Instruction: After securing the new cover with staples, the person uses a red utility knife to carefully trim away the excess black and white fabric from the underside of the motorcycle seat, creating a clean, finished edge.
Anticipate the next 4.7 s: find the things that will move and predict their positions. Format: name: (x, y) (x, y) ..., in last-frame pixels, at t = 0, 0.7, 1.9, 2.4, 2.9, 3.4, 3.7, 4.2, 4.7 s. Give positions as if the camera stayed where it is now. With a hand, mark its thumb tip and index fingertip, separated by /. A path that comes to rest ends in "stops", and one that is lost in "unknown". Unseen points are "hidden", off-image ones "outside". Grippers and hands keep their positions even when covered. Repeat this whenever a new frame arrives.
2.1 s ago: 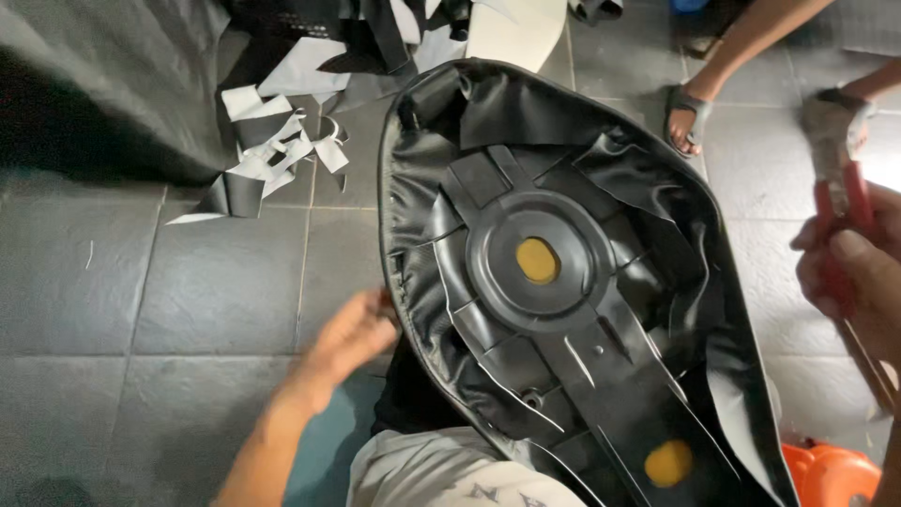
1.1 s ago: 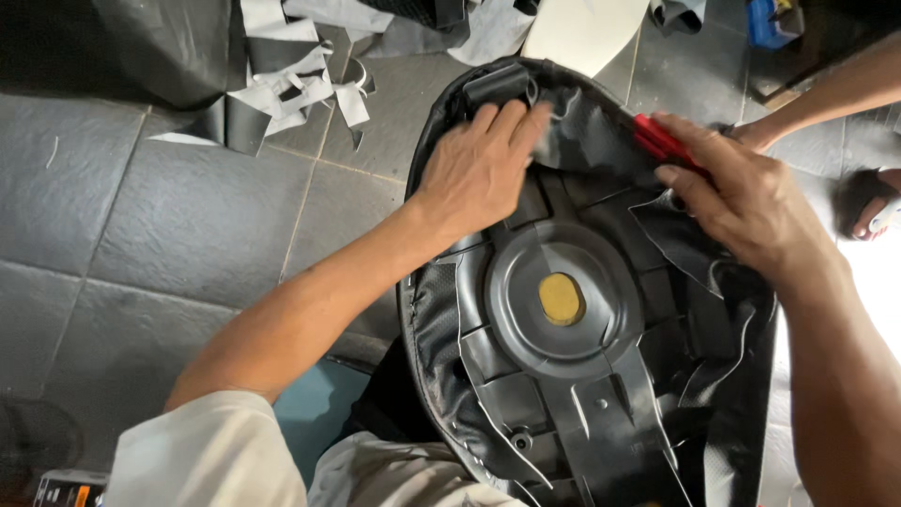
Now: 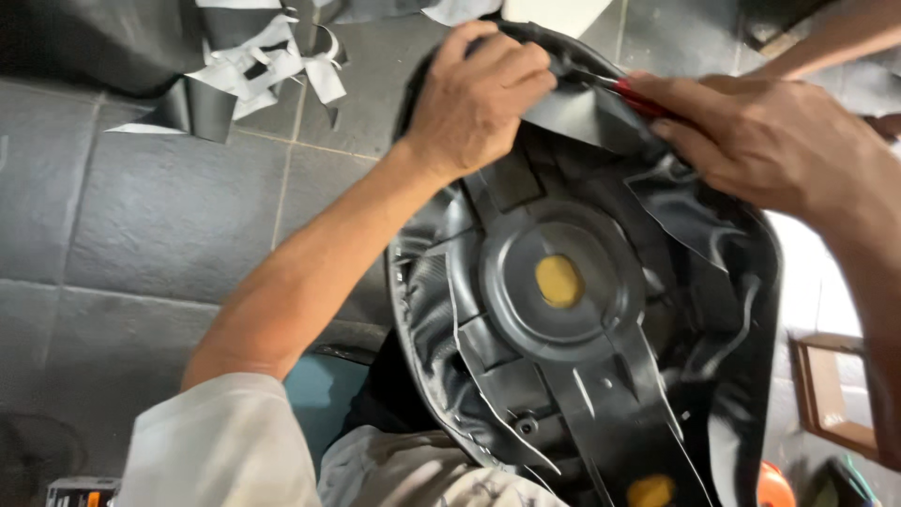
black motorcycle seat: (591, 349) (593, 350) (601, 343) (600, 339) (608, 341) (611, 345) (610, 347) (601, 344) (616, 348)
red utility knife: (636, 99) (619, 102) (713, 148) (706, 140) (744, 169) (741, 169) (738, 172) (764, 189) (768, 197)
left hand: (521, 82)/(548, 88) (522, 108)/(552, 89) (519, 115)/(569, 109) (615, 149)/(611, 140) (644, 187)/(611, 165) (669, 176)/(627, 181) (667, 175)/(626, 183) (674, 167)/(660, 175) (672, 176)/(666, 174)
right hand: (664, 138)/(632, 76) (634, 139)/(606, 90) (741, 180)/(714, 135) (735, 178)/(700, 132) (765, 205)/(741, 157) (761, 210)/(742, 160) (748, 212)/(737, 162) (778, 227)/(759, 188) (784, 238)/(757, 184)

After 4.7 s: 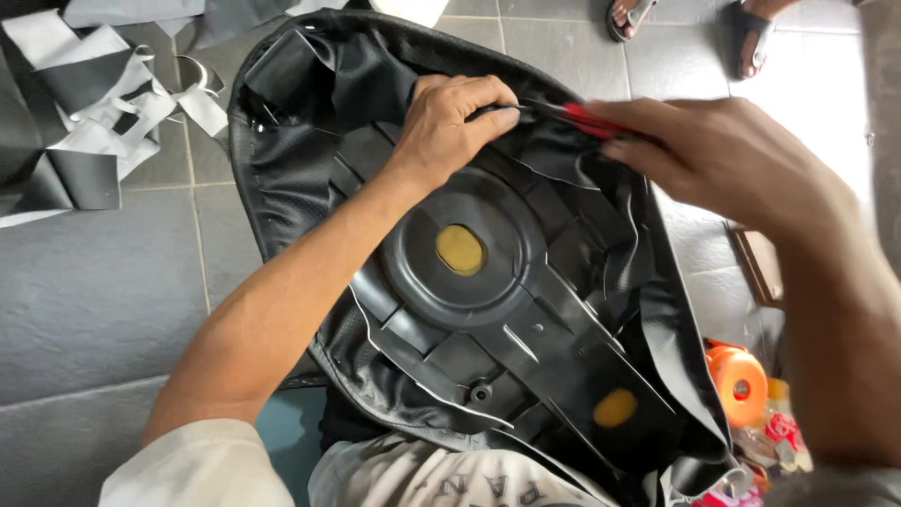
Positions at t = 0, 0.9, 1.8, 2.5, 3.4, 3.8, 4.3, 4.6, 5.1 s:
black motorcycle seat: (514, 303) (537, 298) (559, 294) (544, 308) (596, 312) (607, 308) (611, 310) (559, 308) (510, 311)
red utility knife: (591, 121) (636, 155) (670, 184) (689, 217) (715, 254) (735, 284) (717, 285) (712, 302) (723, 333)
left hand: (515, 124)/(512, 123) (521, 161)/(514, 166) (474, 155)/(464, 152) (570, 204)/(579, 171) (646, 265)/(631, 275) (641, 285)/(625, 296) (635, 293)/(624, 305) (602, 334)/(590, 342) (624, 291)/(606, 256)
right hand: (614, 156)/(580, 111) (653, 200)/(628, 150) (681, 228)/(665, 178) (696, 258)/(681, 208) (725, 292)/(711, 246) (737, 321)/(731, 280) (716, 319)/(715, 278) (711, 333)/(710, 301) (734, 353)/(724, 317)

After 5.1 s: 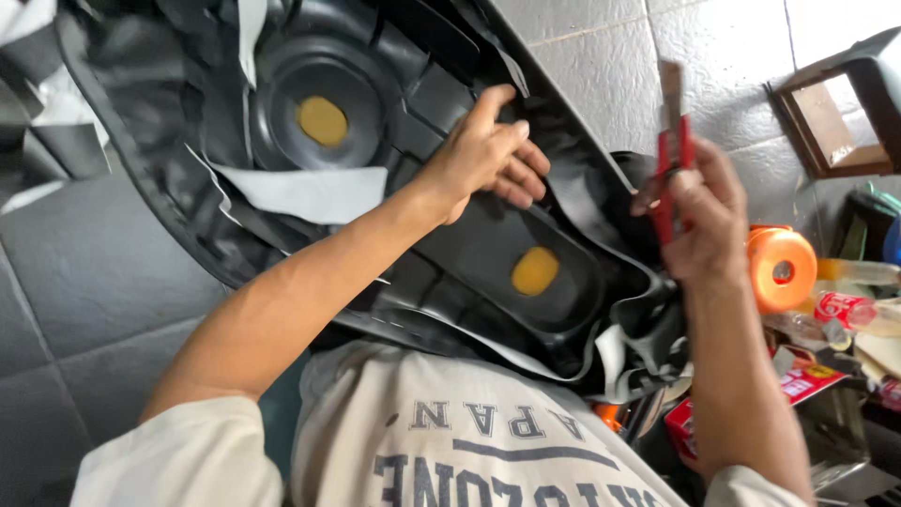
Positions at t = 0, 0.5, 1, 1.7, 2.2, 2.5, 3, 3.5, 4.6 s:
black motorcycle seat: (408, 183) (412, 191) (409, 185) (418, 178) (429, 181) (456, 180) (479, 182) (516, 185) (546, 201)
red utility knife: (672, 169) (640, 161) (582, 136) (592, 123) (614, 156) (620, 168) (666, 219) (668, 233) (693, 272)
left hand: (524, 130)/(520, 101) (549, 149)/(539, 163) (533, 131)/(532, 165) (541, 129)/(529, 155) (544, 130)/(519, 154) (584, 149)/(567, 169) (591, 179)/(582, 206) (597, 193)/(611, 203) (671, 274)/(653, 275)
right hand: (680, 188)/(677, 151) (638, 201)/(642, 151) (589, 172)/(581, 125) (609, 158)/(592, 115) (623, 192)/(612, 148) (623, 200)/(618, 161) (673, 249)/(659, 207) (676, 263)/(657, 221) (697, 299)/(675, 260)

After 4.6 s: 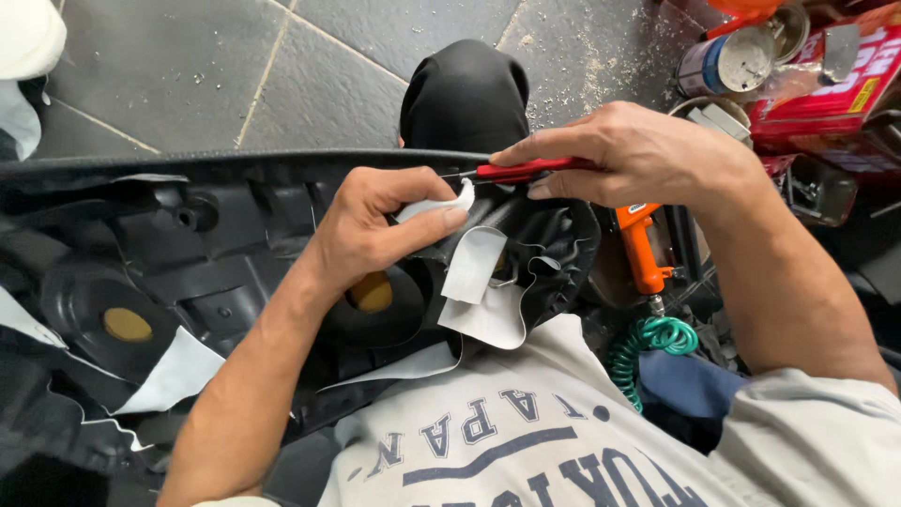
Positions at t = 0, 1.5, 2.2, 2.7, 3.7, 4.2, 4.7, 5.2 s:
black motorcycle seat: (239, 303) (282, 303) (374, 289) (400, 296) (229, 327) outside (299, 331) (321, 310)
red utility knife: (514, 170) (631, 202) (655, 231) (659, 291) (708, 279) (612, 217) (504, 147) (179, 198)
long black and white fabric strip: hidden hidden hidden (551, 215) (462, 283) (261, 469) outside outside
left hand: (463, 223)/(448, 238) (583, 235)/(505, 191) (588, 226)/(545, 231) (563, 192)/(539, 212) (277, 227)/(213, 204) outside (308, 432)/(346, 385) outside
right hand: (537, 201)/(489, 171) (646, 236)/(605, 200) (662, 273)/(632, 222) (655, 331)/(652, 276) (684, 282)/(720, 237) (644, 200)/(664, 199) (481, 153)/(490, 175) (223, 225)/(239, 209)

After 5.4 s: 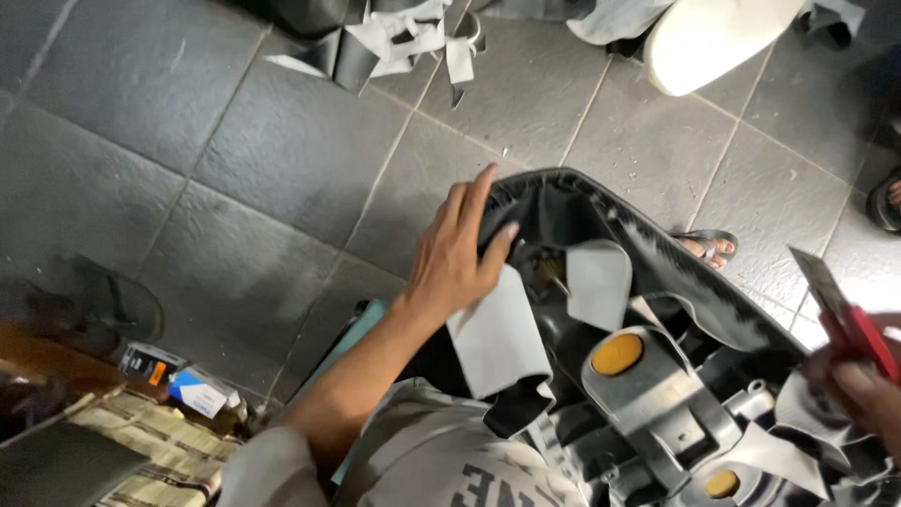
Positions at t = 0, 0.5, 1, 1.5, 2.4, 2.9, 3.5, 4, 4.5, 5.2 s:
black motorcycle seat: (683, 430) (607, 376) (584, 347) (604, 331) (675, 327) (736, 345) (746, 373) (735, 385) (771, 390) (795, 405)
red utility knife: (852, 331) (572, 178) (571, 156) (560, 164) (611, 198) (712, 237) (762, 279) (763, 286) (852, 340) (877, 372)
long black and white fabric strip: (500, 331) (456, 324) (443, 301) (461, 241) (528, 215) (509, 266) (601, 277) (678, 325) (762, 344) (694, 374)
left hand: (514, 235)/(495, 175) (487, 234)/(473, 253) (481, 231)/(470, 250) (446, 233)/(443, 239) (463, 211)/(450, 194) (387, 268)/(346, 269) (537, 276)/(573, 234) (732, 304)/(706, 298) (763, 370)/(745, 353) (770, 394)/(735, 385)
right hand: (836, 370)/(831, 336) (605, 205)/(555, 180) (586, 176)/(566, 175) (591, 182)/(572, 191) (640, 229)/(628, 223) (716, 270)/(702, 251) (774, 316)/(763, 301) (783, 323)/(763, 297) (854, 373)/(834, 343) (888, 411)/(868, 373)

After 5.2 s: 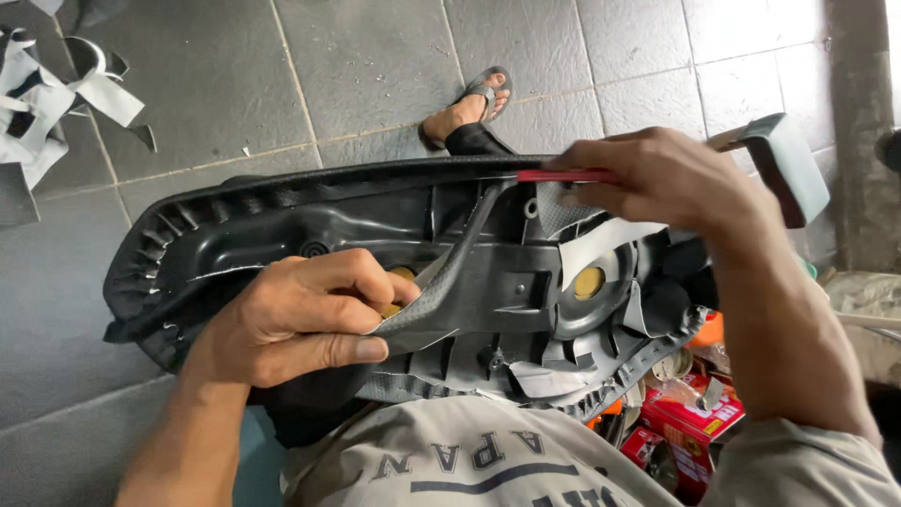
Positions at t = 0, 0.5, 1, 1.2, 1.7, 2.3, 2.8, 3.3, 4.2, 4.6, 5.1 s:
black motorcycle seat: (479, 289) (483, 300) (479, 322) (442, 315) (366, 258) (352, 237) (351, 239) (345, 239) (357, 237) (378, 244) (401, 250)
red utility knife: (556, 176) (593, 188) (713, 155) (701, 156) (597, 179) (460, 123) (448, 123) (541, 165) (583, 183) (621, 217) (617, 225)
long black and white fabric strip: (408, 317) (396, 344) (250, 406) (220, 328) (24, 179) outside outside outside hidden hidden hidden
left hand: (380, 354)/(367, 357) (354, 422)/(329, 418) (243, 444)/(217, 411) (161, 359)/(157, 324) (304, 107)/(304, 138) (424, 127)/(403, 150) (423, 128)/(407, 147) (453, 162)/(424, 173) (490, 250)/(447, 260) (500, 279)/(470, 294) (534, 334)/(505, 344)
right hand: (579, 206)/(555, 179) (615, 221)/(591, 190) (715, 176)/(704, 152) (708, 184)/(693, 158) (608, 211)/(602, 178) (475, 157)/(454, 113) (467, 150)/(448, 124) (548, 197)/(533, 150) (586, 223)/(574, 179) (617, 251)/(612, 211) (610, 259)/(611, 221)

